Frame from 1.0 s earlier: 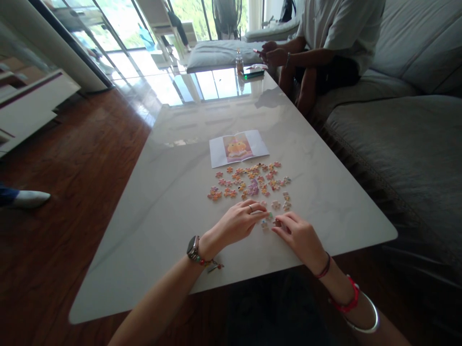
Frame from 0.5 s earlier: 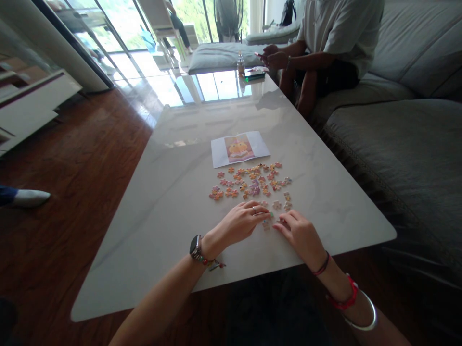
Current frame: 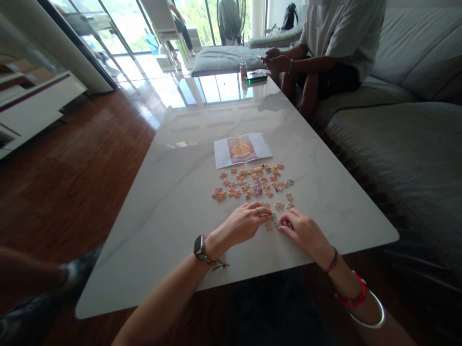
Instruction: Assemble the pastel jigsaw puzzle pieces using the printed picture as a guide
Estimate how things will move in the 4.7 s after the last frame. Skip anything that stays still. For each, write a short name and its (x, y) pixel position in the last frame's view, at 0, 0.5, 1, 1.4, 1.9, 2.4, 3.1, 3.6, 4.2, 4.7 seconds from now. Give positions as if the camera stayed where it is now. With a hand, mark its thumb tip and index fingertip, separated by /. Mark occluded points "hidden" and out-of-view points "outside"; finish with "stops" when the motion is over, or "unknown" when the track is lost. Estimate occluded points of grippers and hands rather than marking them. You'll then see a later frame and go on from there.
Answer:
pale pastel puzzle piece: (284, 224) (287, 224) (295, 221) stops
pale pink-green puzzle piece: (279, 207) (279, 207) (279, 207) (280, 212) (277, 220) (286, 217) (292, 209) stops
right hand: (281, 227)/(282, 227) (282, 229)/(283, 228) (286, 208)/(280, 201) (284, 216)/(278, 211) (281, 221)/(277, 222) (292, 215)/(285, 214) (292, 204)/(286, 204) (269, 206)/(267, 207) (303, 191)/(297, 189) (295, 198)/(294, 198)

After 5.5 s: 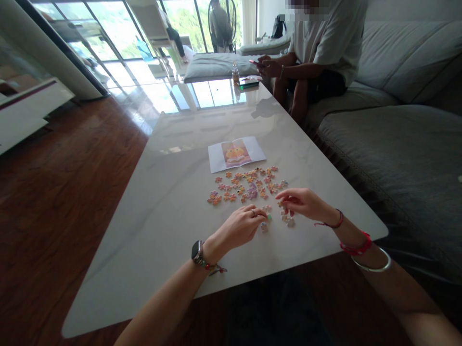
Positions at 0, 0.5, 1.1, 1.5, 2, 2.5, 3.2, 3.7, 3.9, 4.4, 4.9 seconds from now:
beige pastel puzzle piece: (280, 203) (285, 212) (288, 203) stops
blue-grey pastel puzzle piece: (283, 184) (283, 184) (283, 184) (283, 184) (279, 202) (260, 219) stops
left hand: (260, 221)/(270, 223) (260, 221)/(268, 223) (258, 219)/(266, 223) (259, 222)/(273, 222) (248, 215)/(256, 215) (263, 242)/(264, 230) (262, 240)/(262, 228) (262, 238)/(262, 227) (262, 240)/(263, 229) (262, 241)/(264, 228) (259, 239)/(261, 232)
right hand: (284, 204)/(276, 203) (294, 214)/(288, 214) (295, 210)/(291, 209) (293, 188)/(286, 181) (280, 203)/(282, 201) (264, 217)/(261, 219) (265, 217)/(263, 221) (267, 219)/(263, 221) (267, 220)/(264, 222) (267, 220)/(266, 222) (265, 220)/(263, 225)

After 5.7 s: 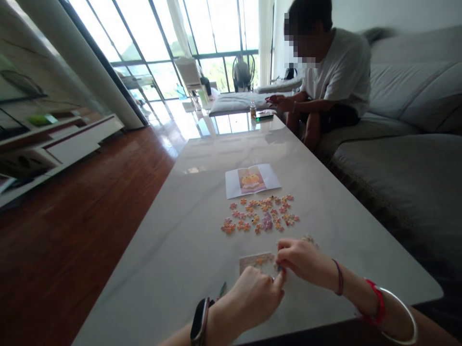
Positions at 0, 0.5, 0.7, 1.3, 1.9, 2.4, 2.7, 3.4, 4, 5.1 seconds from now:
blue-grey pastel puzzle piece: (278, 266) (265, 188) (264, 189) (269, 205) (278, 250) (278, 253) (278, 251) (279, 258) (279, 257) (283, 252)
left hand: (281, 291)/(284, 274) (260, 201)/(260, 207) (254, 193)/(253, 199) (254, 212)/(256, 216) (278, 282)/(278, 260) (273, 261)/(273, 255) (269, 249)/(268, 249) (281, 284)/(282, 271) (280, 280)/(276, 274) (280, 275)/(280, 271)
right hand: (282, 263)/(280, 270) (269, 188)/(268, 191) (268, 190)/(268, 194) (273, 208)/(273, 210) (279, 252)/(276, 251) (279, 247)/(278, 250) (281, 249)/(278, 252) (280, 253)/(278, 259) (281, 257)/(280, 262) (288, 255)/(283, 255)

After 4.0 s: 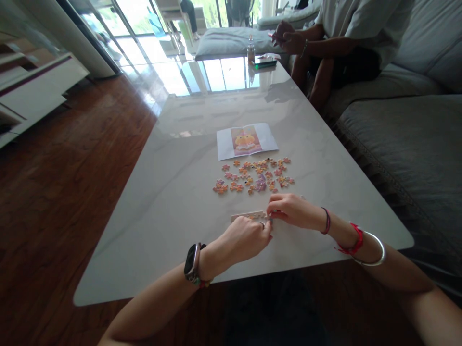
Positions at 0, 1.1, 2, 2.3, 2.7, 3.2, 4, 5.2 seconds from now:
blue-grey pastel puzzle piece: (269, 216) (274, 212) (265, 210) (265, 208) (267, 210) (279, 180) (264, 214) (269, 213)
blue and pink puzzle piece: (266, 227) (266, 227) (268, 217) (268, 217) (265, 219) (266, 221) hidden hidden
left hand: (269, 235)/(265, 230) (269, 231)/(269, 227) (270, 220)/(262, 202) (270, 222)/(265, 202) (268, 224)/(266, 210) (264, 217)/(263, 206) (259, 223)/(260, 214) (257, 220)/(254, 217)
right hand: (271, 216)/(269, 220) (279, 214)/(274, 214) (269, 211)/(271, 214) (268, 208)/(270, 212) (271, 208)/(273, 212) (279, 185)/(279, 181) (265, 211)/(262, 215) (269, 219)/(267, 215)

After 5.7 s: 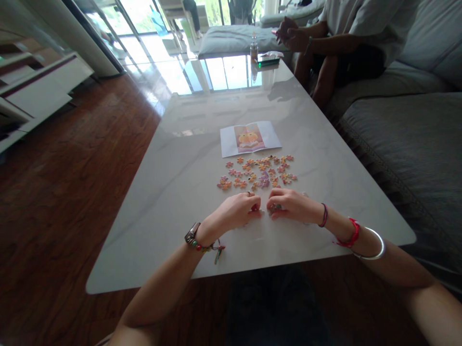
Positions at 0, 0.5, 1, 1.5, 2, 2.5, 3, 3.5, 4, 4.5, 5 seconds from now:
right hand: (271, 216)/(270, 213) (274, 215)/(266, 212) (271, 215)/(267, 211) (271, 216)/(265, 209) (271, 211)/(269, 211) (269, 213)/(266, 211) (267, 212)/(267, 211) (268, 214)/(265, 214) (268, 216)/(265, 211) (272, 205)/(266, 205) (271, 205)/(268, 207)

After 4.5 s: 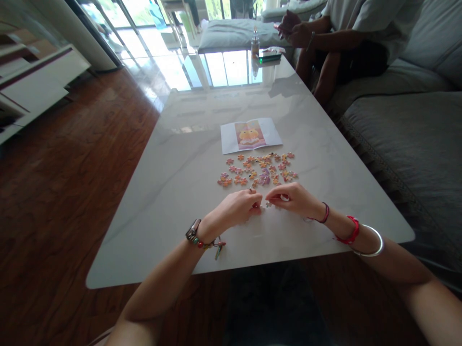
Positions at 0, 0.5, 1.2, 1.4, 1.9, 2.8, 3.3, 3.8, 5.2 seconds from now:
blue-grey pastel puzzle piece: (267, 203) (266, 205) (273, 190) (266, 190) (270, 199) (271, 203) (272, 201) (270, 200) (271, 205)
left hand: (260, 211)/(257, 210) (260, 211)/(256, 210) (263, 211)/(261, 205) (266, 205)/(265, 198) (268, 204)/(272, 200) (268, 202)/(269, 204) (268, 200)/(270, 202) (268, 199)/(274, 196) (260, 212)/(262, 209)
right hand: (272, 202)/(267, 202) (272, 202)/(269, 204) (278, 194)/(273, 193) (274, 198)/(267, 193) (274, 202)/(269, 189) (276, 205)/(272, 203) (280, 206)/(277, 203) (279, 207)/(278, 206) (271, 211)/(268, 210)

